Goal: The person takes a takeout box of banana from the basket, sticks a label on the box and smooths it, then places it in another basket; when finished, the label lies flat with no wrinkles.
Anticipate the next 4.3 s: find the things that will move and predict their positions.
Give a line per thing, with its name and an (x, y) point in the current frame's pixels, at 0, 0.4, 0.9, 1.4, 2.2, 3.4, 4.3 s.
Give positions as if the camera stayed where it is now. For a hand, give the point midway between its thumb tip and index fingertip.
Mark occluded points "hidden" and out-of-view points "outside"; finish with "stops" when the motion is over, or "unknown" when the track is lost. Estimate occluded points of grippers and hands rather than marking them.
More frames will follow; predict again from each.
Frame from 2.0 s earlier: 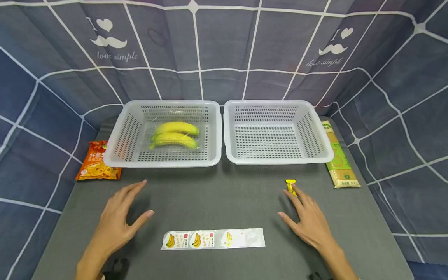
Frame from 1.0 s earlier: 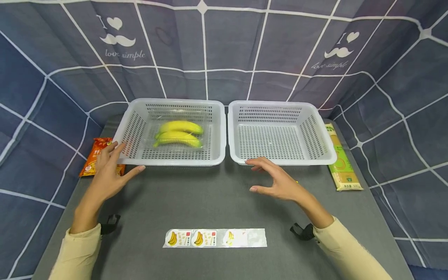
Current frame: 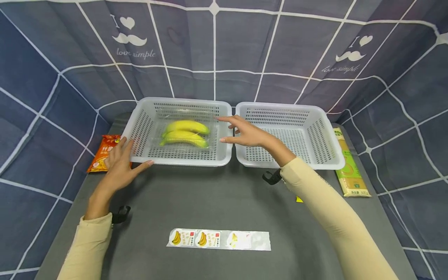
clear plastic box of bananas: (185, 133) (185, 133) (185, 133) (184, 133) (185, 133) (207, 140) (235, 199)
right hand: (217, 129) (207, 120) (199, 116) (198, 118) (200, 117) (236, 121) (265, 185)

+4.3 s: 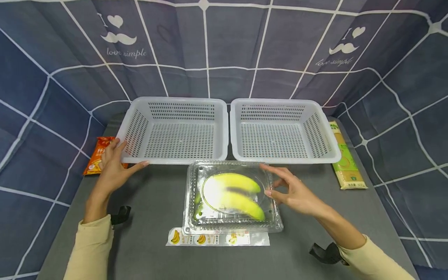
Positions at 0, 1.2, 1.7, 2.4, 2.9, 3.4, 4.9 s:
white backing strip of banana labels: (218, 239) (218, 239) (218, 239) (218, 236) (214, 235) (207, 235) (228, 168)
white banana sticker label: (238, 239) (238, 239) (238, 239) (238, 236) (235, 234) (231, 238) (248, 187)
left hand: (132, 152) (134, 151) (159, 181) (180, 239) (178, 238) (173, 233) (200, 144)
right hand: (262, 181) (253, 182) (253, 182) (255, 186) (256, 191) (258, 197) (244, 182)

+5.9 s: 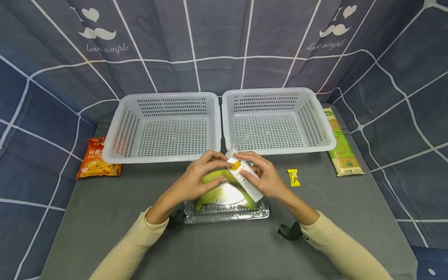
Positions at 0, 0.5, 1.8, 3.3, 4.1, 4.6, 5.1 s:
white backing strip of banana labels: (238, 164) (239, 164) (246, 157) (244, 160) (248, 160) (242, 184) (233, 182)
white banana sticker label: (241, 170) (241, 170) (225, 186) (233, 185) (229, 185) stops
left hand: (227, 175) (227, 174) (213, 188) (224, 208) (221, 186) (228, 191) (215, 190)
right hand: (236, 165) (235, 166) (252, 163) (250, 165) (255, 170) (253, 188) (257, 188)

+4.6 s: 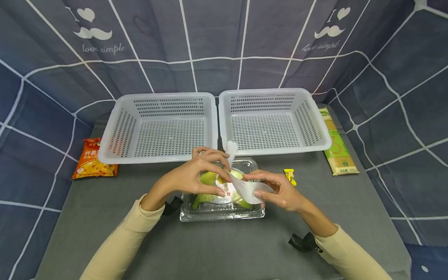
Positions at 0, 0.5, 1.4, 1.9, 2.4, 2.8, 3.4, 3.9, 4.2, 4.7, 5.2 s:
white backing strip of banana labels: (239, 184) (230, 182) (190, 232) (187, 229) (185, 229) stops
left hand: (225, 191) (212, 190) (168, 239) (174, 237) (175, 237) (176, 237) (163, 219) (184, 211) (189, 209) (189, 211) (189, 214)
right hand: (249, 188) (254, 187) (254, 189) (252, 189) (252, 190) (252, 190) (282, 168) (307, 135) stops

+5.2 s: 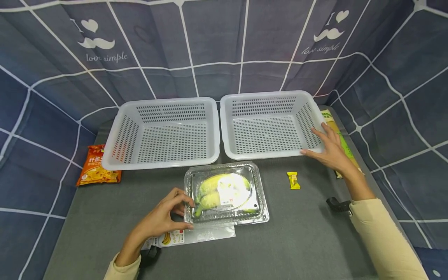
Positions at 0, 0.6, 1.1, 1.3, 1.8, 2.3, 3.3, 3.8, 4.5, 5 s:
clear plastic box of bananas: (227, 193) (225, 200) (220, 199) (220, 198) (219, 179) (229, 141) (266, 111) (270, 123) (272, 130) (271, 130)
white banana sticker label: (227, 192) (225, 198) (220, 197) (219, 195) (219, 174) (227, 134) (268, 104) (273, 114) (272, 123) (273, 124)
left hand: (192, 219) (187, 225) (176, 226) (175, 225) (172, 205) (184, 160) (235, 120) (244, 127) (247, 136) (247, 136)

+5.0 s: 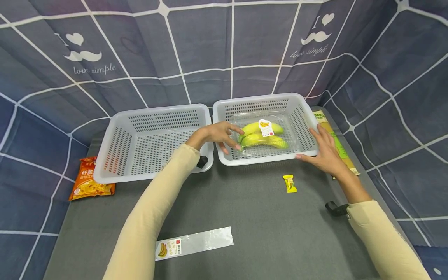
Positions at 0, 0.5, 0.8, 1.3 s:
left hand: (241, 141) (240, 140) (237, 143) (221, 172)

